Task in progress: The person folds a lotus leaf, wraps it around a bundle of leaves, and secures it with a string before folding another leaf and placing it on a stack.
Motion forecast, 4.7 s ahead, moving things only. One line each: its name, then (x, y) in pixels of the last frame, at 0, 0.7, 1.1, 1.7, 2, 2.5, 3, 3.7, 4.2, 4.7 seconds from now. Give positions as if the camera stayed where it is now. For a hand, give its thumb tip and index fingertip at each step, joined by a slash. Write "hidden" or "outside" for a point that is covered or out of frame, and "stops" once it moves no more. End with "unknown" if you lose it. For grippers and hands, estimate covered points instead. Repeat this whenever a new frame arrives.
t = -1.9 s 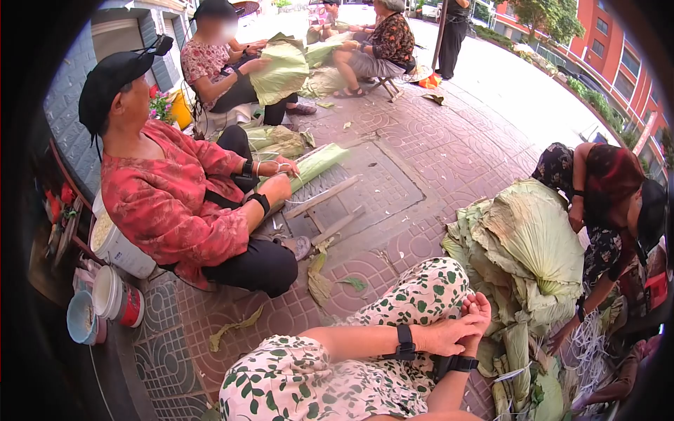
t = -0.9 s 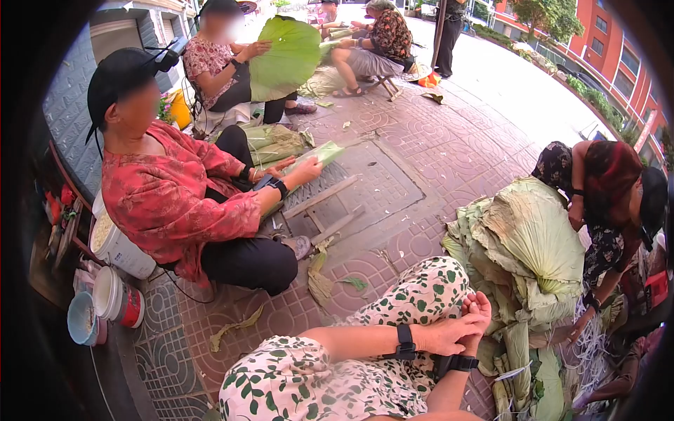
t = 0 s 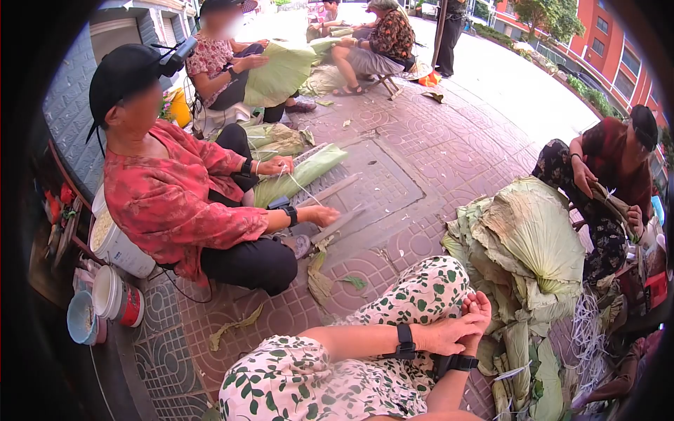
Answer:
left hand: (462, 347)/(487, 320) (460, 348)/(484, 327) (451, 343)/(456, 337) (453, 350)/(451, 347) (456, 351)/(454, 347) (458, 354)/(456, 348) (456, 357)/(455, 351) (455, 362)/(455, 356) (458, 361)/(459, 356) (461, 362)/(462, 358)
right hand: (474, 301)/(479, 292) (475, 301)/(479, 292) (487, 325)/(491, 318) (446, 361)/(446, 357) (449, 360)/(447, 357) (448, 361)/(447, 359) (436, 367)/(436, 364) (474, 381)/(478, 380) (502, 377)/(503, 382) (505, 380)/(505, 379)

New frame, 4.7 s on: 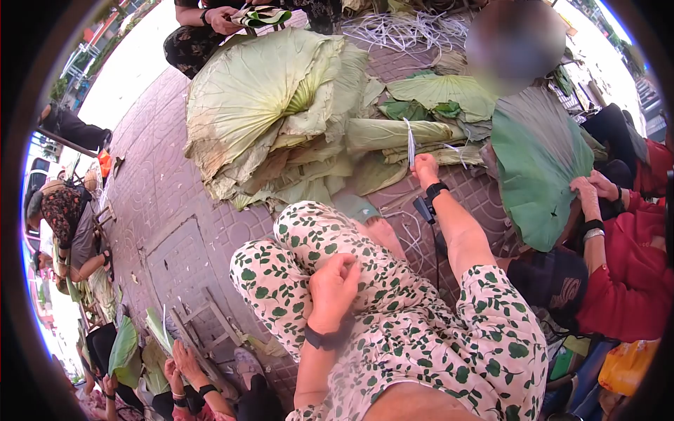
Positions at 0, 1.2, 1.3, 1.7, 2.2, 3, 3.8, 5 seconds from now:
rolled lotus leaf bundle: (400, 134) (392, 172) (383, 159) (334, 238) (294, 269) (298, 253) (307, 247) (322, 248)
white plastic string: (410, 142) (409, 201) (409, 209) (351, 302) (298, 383) (308, 320) (318, 299) (311, 292)
left hand: (356, 266)/(351, 262) (354, 271)/(349, 267) (354, 270)/(348, 266) (352, 270)/(340, 253) (345, 287)/(338, 255) (326, 282)/(323, 258) (328, 276)/(323, 252) (319, 269)/(319, 252)
right hand: (415, 158)/(415, 156) (432, 173)/(422, 153) (436, 188)/(424, 162) (409, 257)/(383, 221) (352, 353)/(321, 330) (343, 276)/(325, 268) (338, 258)/(334, 254) (356, 245)/(350, 228)

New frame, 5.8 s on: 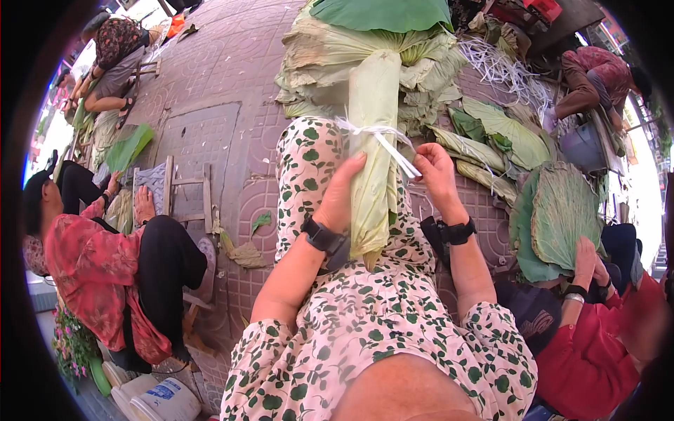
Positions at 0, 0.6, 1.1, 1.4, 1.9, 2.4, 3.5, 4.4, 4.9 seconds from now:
rolled lotus leaf bundle: (374, 153) (369, 149) (367, 138) (360, 134) (345, 132) (347, 138) (221, 76) (298, 32) (287, 36)
white plastic string: (383, 137) (441, 170) (459, 229) (459, 229) (459, 229) (459, 229) hidden hidden hidden
left hand: (364, 157)/(385, 154) (350, 155)/(370, 148) (357, 154)/(376, 144) (356, 147)/(373, 138) (345, 147)/(366, 138) (344, 153)/(365, 142) (219, 81)/(234, 71) (298, 39)/(294, 41) (288, 31)/(286, 44)
right hand: (417, 156)/(416, 151) (464, 201)/(464, 199) (433, 257)/(427, 258) (440, 221)/(437, 217) (531, 145)/(520, 130) (647, 158)/(634, 117) (288, 43)/(278, 46) (303, 43)/(293, 48) (304, 50)/(304, 48)

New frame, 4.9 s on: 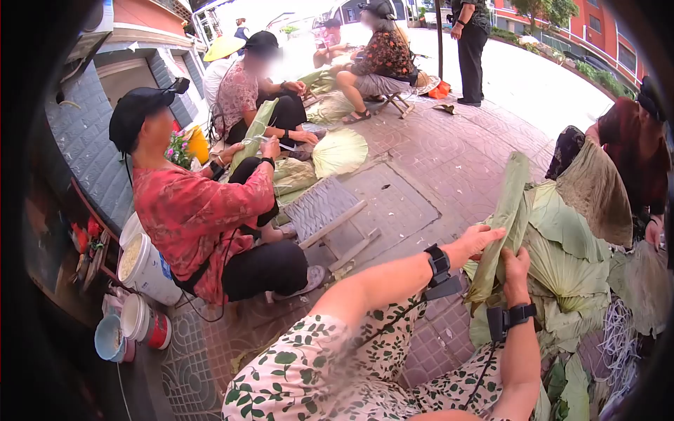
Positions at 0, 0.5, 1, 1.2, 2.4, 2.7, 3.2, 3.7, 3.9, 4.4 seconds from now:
rolled lotus leaf bundle: (503, 226) (497, 221) (494, 220) (495, 220) (504, 221) (498, 216) (505, 212) (517, 197) (521, 202) (513, 212)
left hand: (504, 233)/(497, 233) (489, 234)/(490, 231) (490, 232)/(491, 229) (490, 232)/(491, 230) (497, 218)/(504, 220) (486, 203)/(499, 209) (494, 208)/(501, 209) (504, 245)/(500, 234) (497, 224)/(501, 224) (495, 214)/(496, 210)
right hand: (504, 247)/(506, 243) (498, 250)/(506, 237) (493, 256)/(499, 244) (493, 256)/(498, 245) (519, 241)/(516, 235) (515, 241)/(518, 228) (503, 249)/(507, 237) (515, 244)/(524, 232) (521, 240)/(527, 231) (526, 240)/(525, 231)

